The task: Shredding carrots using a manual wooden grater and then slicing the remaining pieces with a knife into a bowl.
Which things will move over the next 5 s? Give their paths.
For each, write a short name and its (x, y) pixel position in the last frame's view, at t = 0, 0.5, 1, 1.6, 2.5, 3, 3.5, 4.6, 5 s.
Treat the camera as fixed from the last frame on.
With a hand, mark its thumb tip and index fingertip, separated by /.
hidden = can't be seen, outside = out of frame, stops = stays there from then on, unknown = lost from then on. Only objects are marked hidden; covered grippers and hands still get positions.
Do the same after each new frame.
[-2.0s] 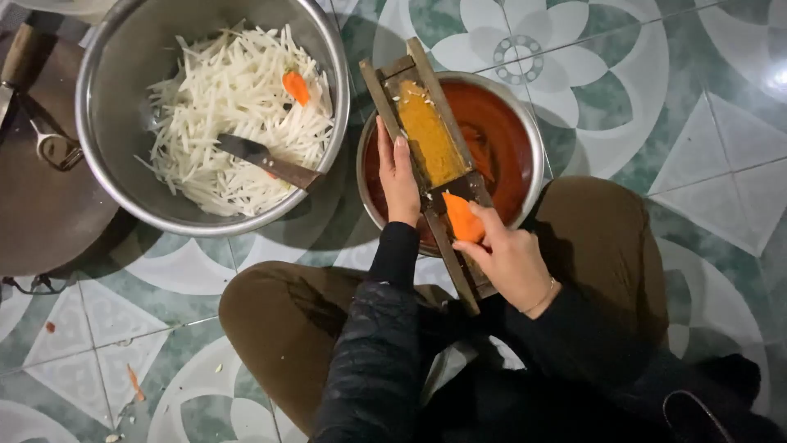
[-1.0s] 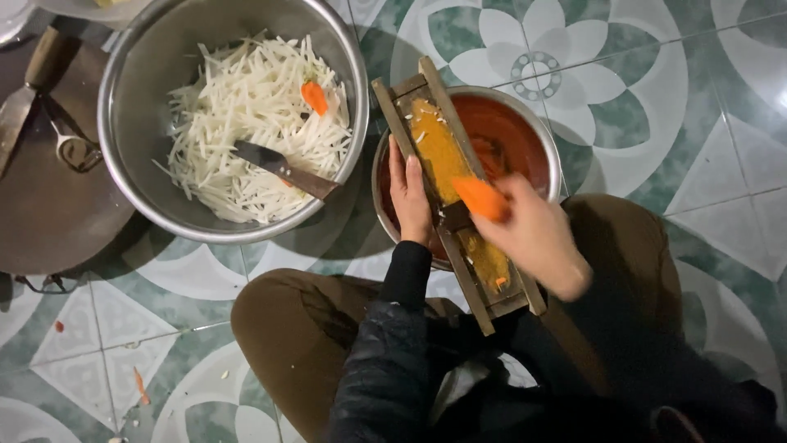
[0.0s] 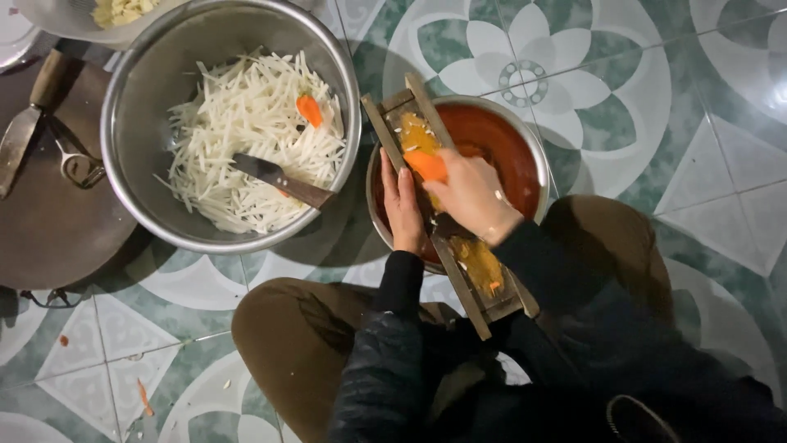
large carrot piece: (427, 166) (483, 265) (478, 257) (481, 244) (478, 253) (476, 246) (467, 246) (455, 220) (450, 213)
right hand: (426, 188)/(438, 158) (479, 277)/(505, 267) (474, 281)/(484, 241) (486, 262)/(480, 224) (475, 279)/(470, 238) (476, 269)/(495, 240) (460, 272)/(478, 239) (454, 240)/(464, 210) (447, 236)/(461, 204)

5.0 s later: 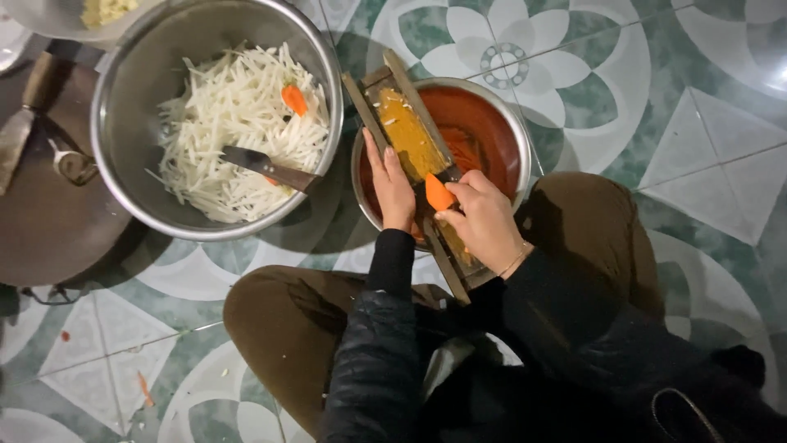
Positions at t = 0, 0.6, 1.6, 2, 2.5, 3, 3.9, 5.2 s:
large carrot piece: (438, 193) (438, 202) (469, 201) (458, 223) (442, 208) (424, 182) (450, 209) (442, 201)
right hand: (435, 215)/(449, 184) (437, 222)/(444, 191) (490, 199)/(475, 207) (461, 241)/(472, 219) (435, 227)/(451, 200) (416, 199)/(428, 172) (444, 226)/(457, 198) (439, 220)/(454, 199)

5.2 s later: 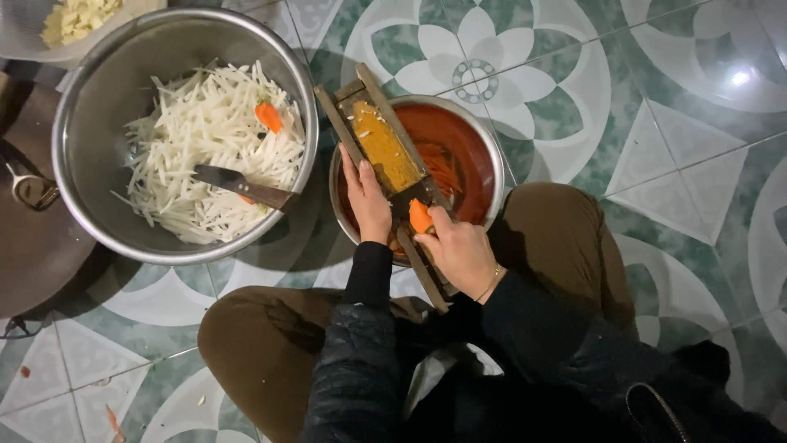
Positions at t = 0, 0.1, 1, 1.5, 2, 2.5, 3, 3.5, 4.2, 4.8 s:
wooden grater with yellow plate: (406, 187) (407, 188) (413, 202) stops
large carrot piece: (419, 217) (420, 218) (419, 203) (409, 224) (374, 261) (376, 251) (405, 257) (406, 253) (405, 264) (419, 261)
dark knife with wooden handle: (245, 186) (245, 186) (245, 186) (245, 186) (233, 191) (268, 198) (454, 245) (413, 296) (409, 304) (412, 273)
left hand: (364, 158)/(338, 141) (365, 158)/(338, 141) (375, 168)/(350, 150) (394, 224)/(389, 204) (367, 249)/(363, 241) (354, 243)/(363, 234) (378, 241)/(400, 230) (375, 238)/(405, 233) (375, 251)/(405, 252) (380, 258)/(411, 244)
right hand: (417, 235)/(431, 214) (416, 236)/(431, 213) (417, 215)/(435, 200) (421, 205)/(415, 231) (286, 215)/(284, 197) (355, 236)/(317, 188) (460, 283)/(445, 241) (433, 309)/(422, 245) (428, 323)/(419, 254) (431, 291)/(423, 259)

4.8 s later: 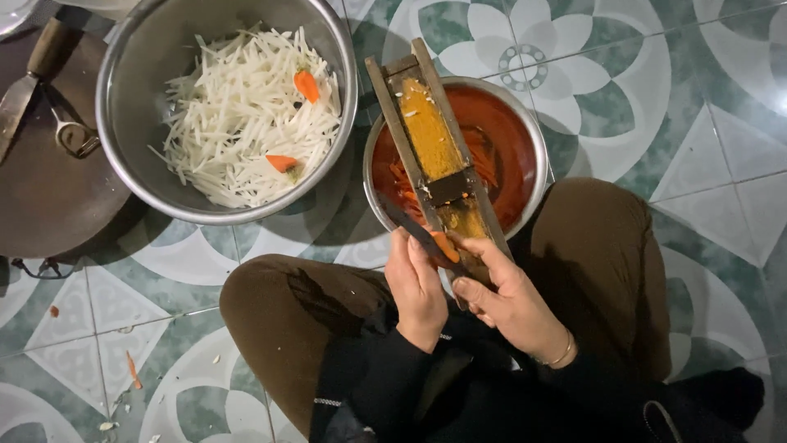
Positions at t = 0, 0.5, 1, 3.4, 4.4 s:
wooden grater with yellow plate: (443, 172) (443, 172) (443, 172) hidden (108, 418)
large carrot piece: (444, 247) (436, 248) (429, 258) (426, 221) hidden
dark knife with wooden handle: (439, 255) (438, 253) (470, 258) (555, 214) (549, 218)
large steel bowl of white shreds: (226, 101) (226, 101) (226, 101) (226, 101) (275, 149)
left hand: (406, 239)/(438, 229) (409, 237)/(425, 251) (393, 244)/(419, 246) unknown
right hand: (454, 277)/(448, 244) (450, 265)/(447, 239) (469, 241)/(460, 237) (575, 196)/(564, 226) (565, 202)/(557, 236)

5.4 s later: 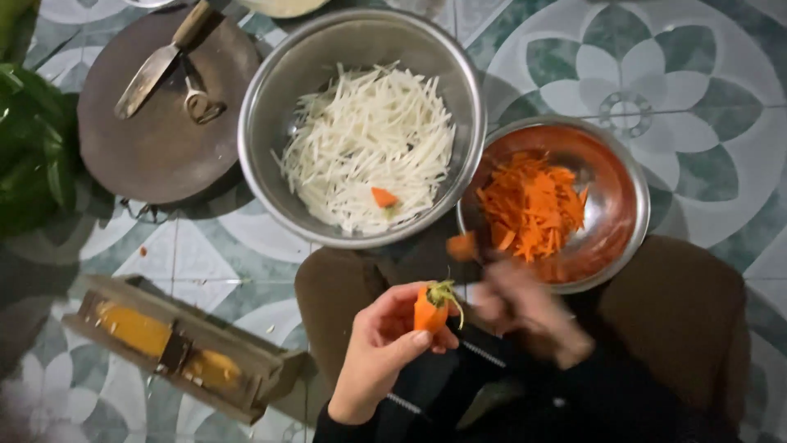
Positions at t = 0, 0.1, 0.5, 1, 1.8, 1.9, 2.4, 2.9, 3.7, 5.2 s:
dark knife with wooden handle: (492, 273) (455, 338) (506, 356) (505, 326) (595, 286) (619, 282) (538, 292) (528, 287) (523, 293) (537, 309)
tapered carrot end with green stem: (430, 309) (420, 327) (435, 327) (492, 306) (546, 277) (534, 256) (522, 251) (522, 251) hidden hidden
short stubby carrot end: (385, 198) (385, 198) (385, 198) (385, 198) (385, 198) (385, 198) (385, 198) (435, 225) (513, 266) (520, 286)
left hand: (429, 335)/(435, 285) (422, 350)/(424, 293) (441, 345)/(439, 292) (487, 331)/(482, 313) (547, 291)/(542, 265) (546, 270)/(526, 240) (362, 267)/(371, 269) (392, 206)/(369, 189) (498, 266)/(503, 255) (547, 297)/(513, 304)
right hand: (501, 270)/(486, 302) (429, 313)/(433, 347) (513, 359)/(475, 277) (519, 355)/(497, 275) (618, 264)/(608, 335) (630, 262)/(608, 306) (527, 309)/(514, 254) (538, 294)/(532, 262) (532, 317)/(517, 247) (535, 306)/(520, 287)

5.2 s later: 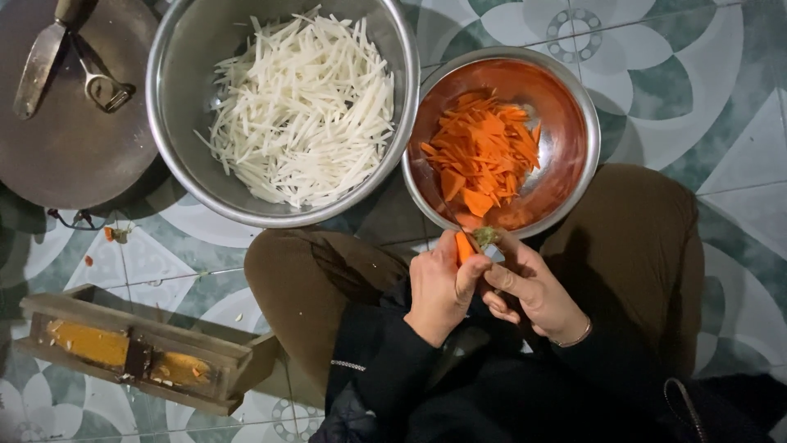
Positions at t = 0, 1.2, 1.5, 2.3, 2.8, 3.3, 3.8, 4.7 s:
dark knife with wooden handle: (489, 265) (357, 307) (501, 210) (455, 253) (561, 192) (566, 186) (569, 200) (555, 213)
short stubby carrot end: (466, 246) (455, 235) (470, 206) hidden hidden hidden hidden hidden
small steel bowl for carrot shreds: (500, 144) (500, 144) (500, 144) (484, 181) (472, 201) stops
left hand: (494, 255)/(466, 261) (429, 218)/(464, 213) (451, 217)/(458, 213) (458, 249)/(434, 236) (325, 157)/(329, 153) (312, 148)/(310, 150) (246, 244)/(189, 218) (450, 231)/(440, 209)
right hand: (486, 262)/(472, 243) (374, 308)/(349, 261) (512, 203)/(500, 249) (441, 266)/(417, 218) (550, 191)/(537, 169) (557, 177)/(546, 160) (560, 191)/(548, 175) (540, 209)/(531, 197)

